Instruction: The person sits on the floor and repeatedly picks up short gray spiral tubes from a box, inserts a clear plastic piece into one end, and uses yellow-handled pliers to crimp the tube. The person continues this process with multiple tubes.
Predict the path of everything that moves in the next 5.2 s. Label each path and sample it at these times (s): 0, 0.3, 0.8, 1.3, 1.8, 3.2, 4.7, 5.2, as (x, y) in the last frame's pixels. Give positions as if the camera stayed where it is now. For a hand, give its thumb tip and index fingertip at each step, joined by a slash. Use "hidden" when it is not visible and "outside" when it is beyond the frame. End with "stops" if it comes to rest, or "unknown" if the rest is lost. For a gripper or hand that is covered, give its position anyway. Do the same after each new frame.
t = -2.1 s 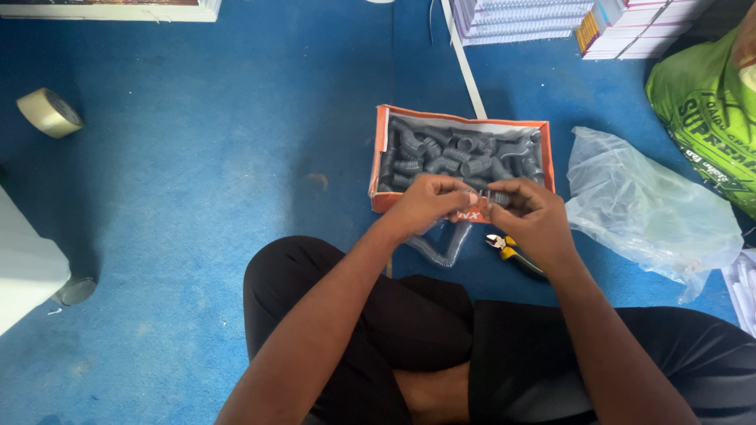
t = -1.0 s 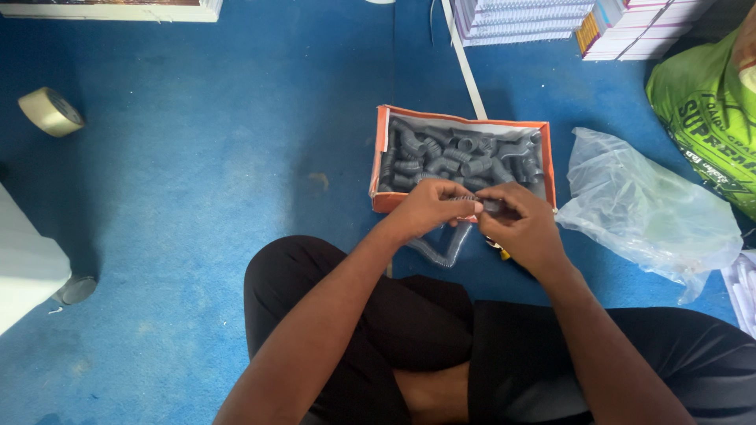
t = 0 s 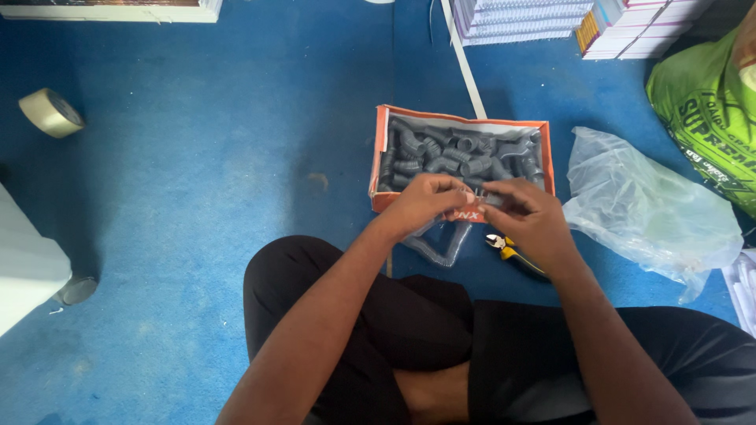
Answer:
left hand: (470, 198)/(472, 201) (473, 202)/(471, 207) (482, 209)/(479, 211) (471, 200)/(478, 193) (473, 199)/(476, 196) (469, 201)/(476, 195) (469, 208)/(474, 201) (467, 200)/(467, 197)

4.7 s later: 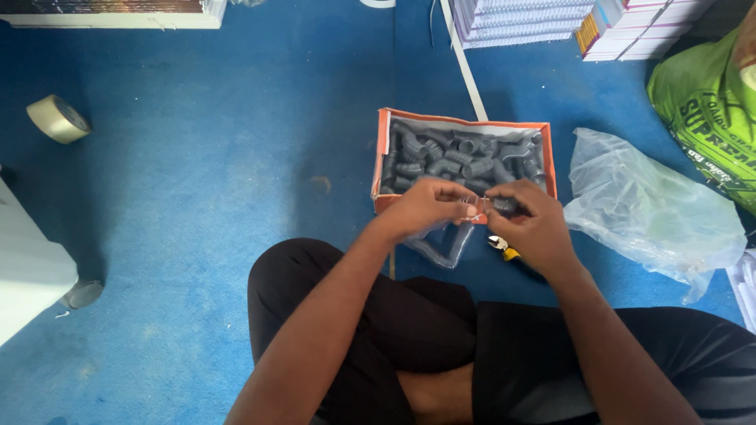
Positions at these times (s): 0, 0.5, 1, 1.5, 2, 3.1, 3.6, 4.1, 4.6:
short gray spiral tube: (503, 205) (502, 203) (488, 210) (494, 212) (501, 205) (482, 213) (488, 212) (492, 209) (482, 213)
right hand: (489, 214)/(489, 194) (488, 213)/(488, 194) (472, 226)/(474, 191) (478, 220)/(479, 198) (487, 213)/(487, 192) (473, 229)/(471, 198) (479, 225)/(478, 200) (481, 221)/(481, 195) (471, 230)/(470, 195)

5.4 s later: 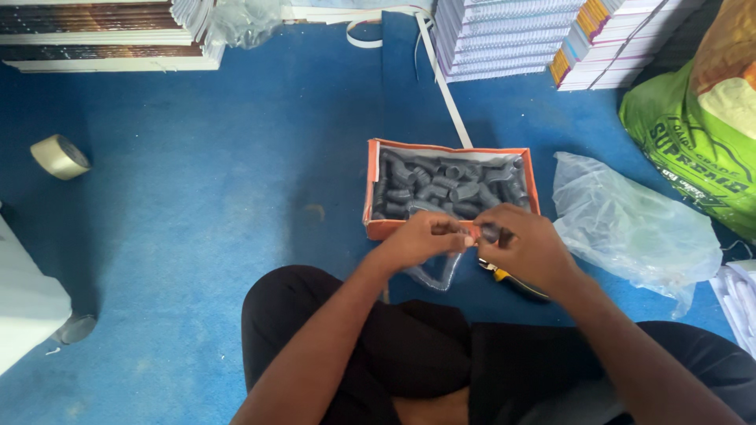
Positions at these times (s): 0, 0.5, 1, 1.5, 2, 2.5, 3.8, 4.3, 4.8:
short gray spiral tube: (489, 233) (491, 231) (481, 237) (478, 242) (487, 234) (481, 234) (487, 231) (485, 232) (473, 239)
left hand: (470, 240)/(471, 240) (460, 235)/(463, 235) (464, 240)/(464, 236) (470, 244)/(464, 244) (456, 236)/(467, 229) (460, 232)/(466, 229) (458, 235)/(466, 223) (457, 231)/(462, 220) (461, 236)/(466, 226)
right hand: (481, 248)/(478, 225) (485, 244)/(480, 220) (471, 252)/(467, 226) (469, 252)/(463, 225) (476, 242)/(476, 222) (471, 247)/(471, 219) (477, 241)/(478, 219) (471, 243)/(473, 218) (461, 254)/(460, 223)

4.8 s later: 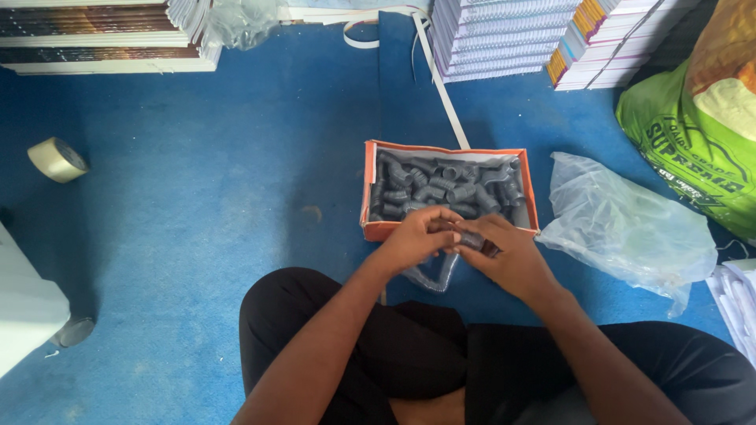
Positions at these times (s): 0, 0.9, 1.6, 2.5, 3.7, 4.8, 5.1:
long clear spiral coil: (441, 277) (436, 276) (413, 259) stops
short gray spiral tube: (470, 240) (479, 228) (454, 194) (447, 189) (458, 201) (456, 201) (441, 192)
yellow-handled pliers: (496, 273) (496, 273) (499, 267) (498, 258) (466, 242) stops
left hand: (458, 236)/(464, 226) (465, 236)/(468, 236) (434, 198)/(438, 196) (425, 192)/(430, 191) (434, 203)/(442, 200) (438, 195)/(440, 199) (424, 188)/(424, 193)
right hand: (459, 254)/(458, 224) (472, 242)/(473, 214) (491, 289)/(508, 282) (499, 274)/(514, 270) (480, 259)/(458, 261) (461, 247)/(462, 264) (461, 250)/(452, 248)

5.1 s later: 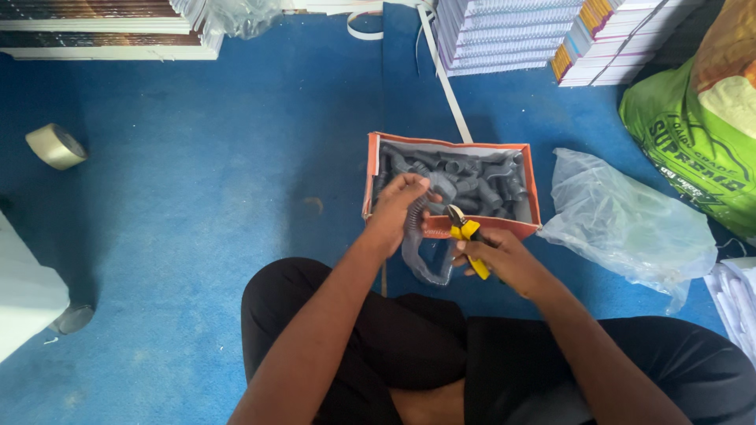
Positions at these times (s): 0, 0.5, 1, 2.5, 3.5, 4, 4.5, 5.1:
long clear spiral coil: (411, 254) (402, 255) (406, 256) (426, 261) (415, 256) stops
short gray spiral tube: (442, 187) (412, 182) hidden hidden hidden hidden hidden hidden
yellow-handled pliers: (467, 234) (483, 243) (486, 256) stops
left hand: (425, 182)/(425, 187) (400, 176)/(397, 184) (390, 162)/(398, 176) (464, 210)/(459, 219) (456, 215)/(453, 208) (460, 224)/(458, 217) (456, 219)/(457, 212) (456, 217)/(456, 213)
right hand: (461, 245)/(452, 243) (481, 258)/(498, 262) (487, 274)/(498, 267) (479, 220)/(479, 214) (468, 226)/(459, 222) (468, 233)/(461, 224) (478, 222)/(472, 219) (477, 222)/(471, 218)

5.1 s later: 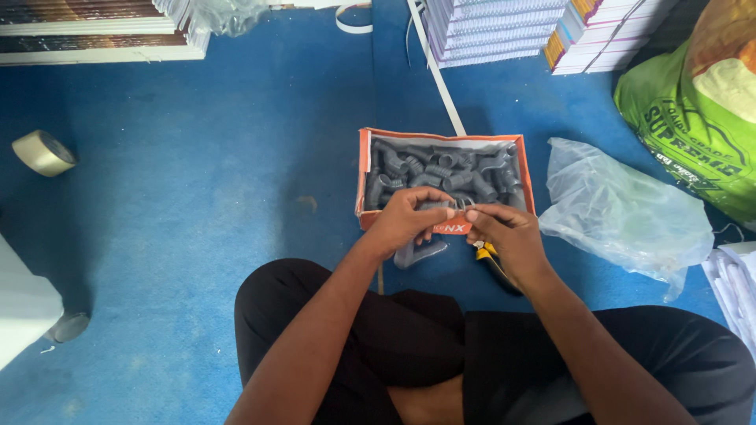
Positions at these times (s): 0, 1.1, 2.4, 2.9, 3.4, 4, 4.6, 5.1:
left hand: (451, 211)/(452, 207) (463, 225)/(459, 221) (457, 223)/(459, 219) (464, 226)/(464, 220) (457, 219)/(464, 210) (456, 221)/(462, 217) (464, 230)/(464, 222) (462, 230)/(465, 218)
right hand: (474, 215)/(467, 211) (462, 235)/(457, 211) (460, 239)/(457, 210) (466, 237)/(465, 212) (472, 227)/(477, 206) (465, 237)/(466, 210) (465, 239)/(459, 215) (470, 235)/(468, 212)

